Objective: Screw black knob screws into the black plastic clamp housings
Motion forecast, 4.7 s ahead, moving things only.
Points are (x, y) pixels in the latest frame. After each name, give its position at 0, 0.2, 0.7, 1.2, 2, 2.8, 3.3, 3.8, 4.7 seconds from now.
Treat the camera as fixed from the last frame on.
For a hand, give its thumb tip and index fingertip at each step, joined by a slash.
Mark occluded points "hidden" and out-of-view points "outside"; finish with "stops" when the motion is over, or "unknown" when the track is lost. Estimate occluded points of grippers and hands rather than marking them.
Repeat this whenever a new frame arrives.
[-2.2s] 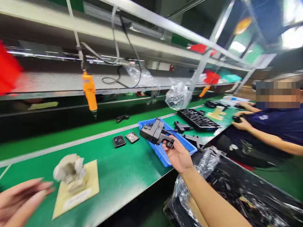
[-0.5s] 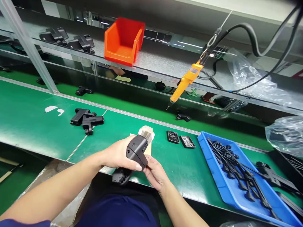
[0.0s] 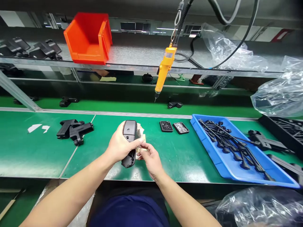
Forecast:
black plastic clamp housing: (129, 141) (131, 139) (136, 133) (136, 133) (113, 129) (109, 160) (108, 161) (107, 158) (109, 159)
black knob screw: hidden hidden hidden hidden (136, 129) (131, 156) stops
right hand: (139, 148)/(140, 145) (146, 144)/(147, 141) (156, 86)/(163, 80) (155, 86)/(162, 81) (136, 134)/(133, 127) (130, 152)/(129, 156) (128, 159)/(126, 155) (128, 158)/(127, 149) (129, 156)/(129, 152)

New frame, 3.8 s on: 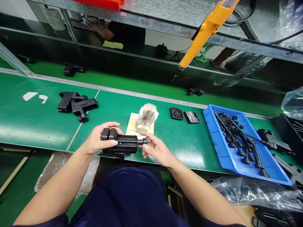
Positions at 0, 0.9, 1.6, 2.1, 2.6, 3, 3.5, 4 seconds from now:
black plastic clamp housing: (119, 143) (121, 144) (126, 147) (128, 150) (130, 153) (132, 151) stops
black knob screw: (143, 142) (144, 141) (147, 146) (149, 147) (150, 148) (152, 145) (153, 141) (155, 143)
left hand: (116, 142)/(119, 125) (117, 141)/(120, 125) (120, 142)/(124, 128) (126, 143)/(124, 135) (128, 141)/(126, 136) (129, 135)/(128, 132) stops
right hand: (142, 146)/(139, 135) (143, 143)/(142, 139) (147, 144)/(144, 136) (152, 151)/(147, 143) (151, 147)/(146, 146) (154, 142)/(151, 135) (154, 145)/(153, 134) (156, 145)/(153, 134)

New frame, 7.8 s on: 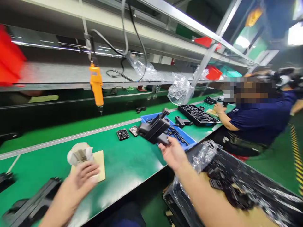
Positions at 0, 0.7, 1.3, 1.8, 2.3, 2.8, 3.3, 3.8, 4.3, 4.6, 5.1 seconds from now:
black plastic clamp housing: (154, 131) (72, 178) (72, 178) (72, 180) (69, 184) (73, 185) (74, 194) (71, 201) (69, 200) (74, 197) (74, 194)
black knob screw: (164, 113) (104, 160) (104, 160) (102, 163) (102, 166) (103, 167) (111, 172) (106, 175) (104, 177) (108, 175) (108, 171)
left hand: (101, 173)/(97, 160) (71, 182)/(68, 171) (70, 179)/(69, 167) (65, 176)/(70, 170) (63, 183)/(69, 170) (64, 191)/(71, 165) (63, 197)/(71, 175) (62, 203)/(71, 181) (61, 200)/(70, 179) (64, 197)/(72, 179) (67, 192)/(74, 174)
right hand: (165, 136)/(165, 138) (104, 151)/(102, 152) (102, 158)/(103, 150) (99, 169)/(98, 163) (102, 162)/(103, 166) (101, 156)/(104, 165) (107, 172)/(106, 164) (106, 173)/(107, 168) (106, 170)/(106, 166) (107, 168)/(106, 166) (109, 165)/(107, 161)

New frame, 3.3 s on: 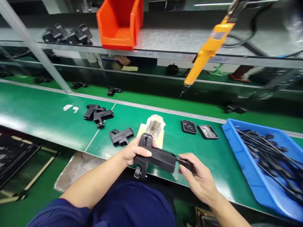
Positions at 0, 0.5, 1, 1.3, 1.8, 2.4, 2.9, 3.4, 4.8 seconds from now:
black plastic clamp housing: (155, 158) (149, 159) (147, 157) (150, 157) (149, 155) (151, 152) (150, 154) (152, 149) (108, 157)
black knob screw: (185, 163) (177, 161) (173, 160) (178, 162) (179, 159) (178, 156) (183, 157) (296, 164) hidden
left hand: (150, 155)/(153, 141) (146, 156)/(149, 144) (144, 154)/(148, 142) (146, 153)/(149, 142) (147, 151)/(149, 140) (151, 148)/(151, 138) (152, 149)/(149, 139) (155, 146)/(153, 138) (102, 147)/(106, 145)
right hand: (182, 161)/(178, 151) (181, 161)/(177, 155) (180, 157)/(174, 151) (182, 156)/(175, 151) (183, 155)/(178, 148) (186, 153)/(179, 149) (188, 154)/(182, 151) (297, 164)/(289, 169) (113, 132)/(113, 128)

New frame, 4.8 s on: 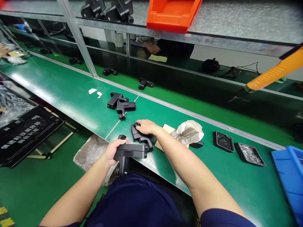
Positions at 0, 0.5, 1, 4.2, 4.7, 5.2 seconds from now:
black plastic clamp housing: (142, 136) (138, 130) (143, 134) (156, 118) stops
black plastic clamp housing: (129, 152) (135, 149) (134, 153) (158, 134) stops
left hand: (126, 141)/(128, 138) (137, 133)/(132, 125) (136, 139)/(138, 126) (158, 121)/(153, 116) (155, 106)/(147, 103) (242, 182)/(220, 151)

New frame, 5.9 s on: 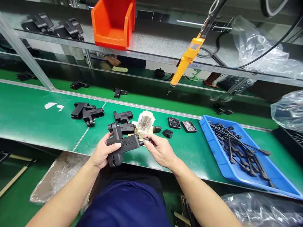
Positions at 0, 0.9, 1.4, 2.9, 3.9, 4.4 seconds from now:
black plastic clamp housing: (122, 144) (121, 143) (122, 142) (123, 145) (125, 144) (116, 137)
black knob screw: (143, 143) (143, 144) (144, 145) (147, 147) (149, 147) (161, 140)
left hand: (121, 143)/(118, 134) (121, 141)/(119, 133) (122, 141)/(120, 133) (123, 142)/(121, 135) (125, 141)/(124, 135) (115, 134)/(114, 131)
right hand: (145, 141)/(142, 140) (143, 144)/(139, 140) (144, 143)/(142, 137) (151, 145)/(149, 141) (150, 145)/(148, 143) (169, 132)/(169, 139)

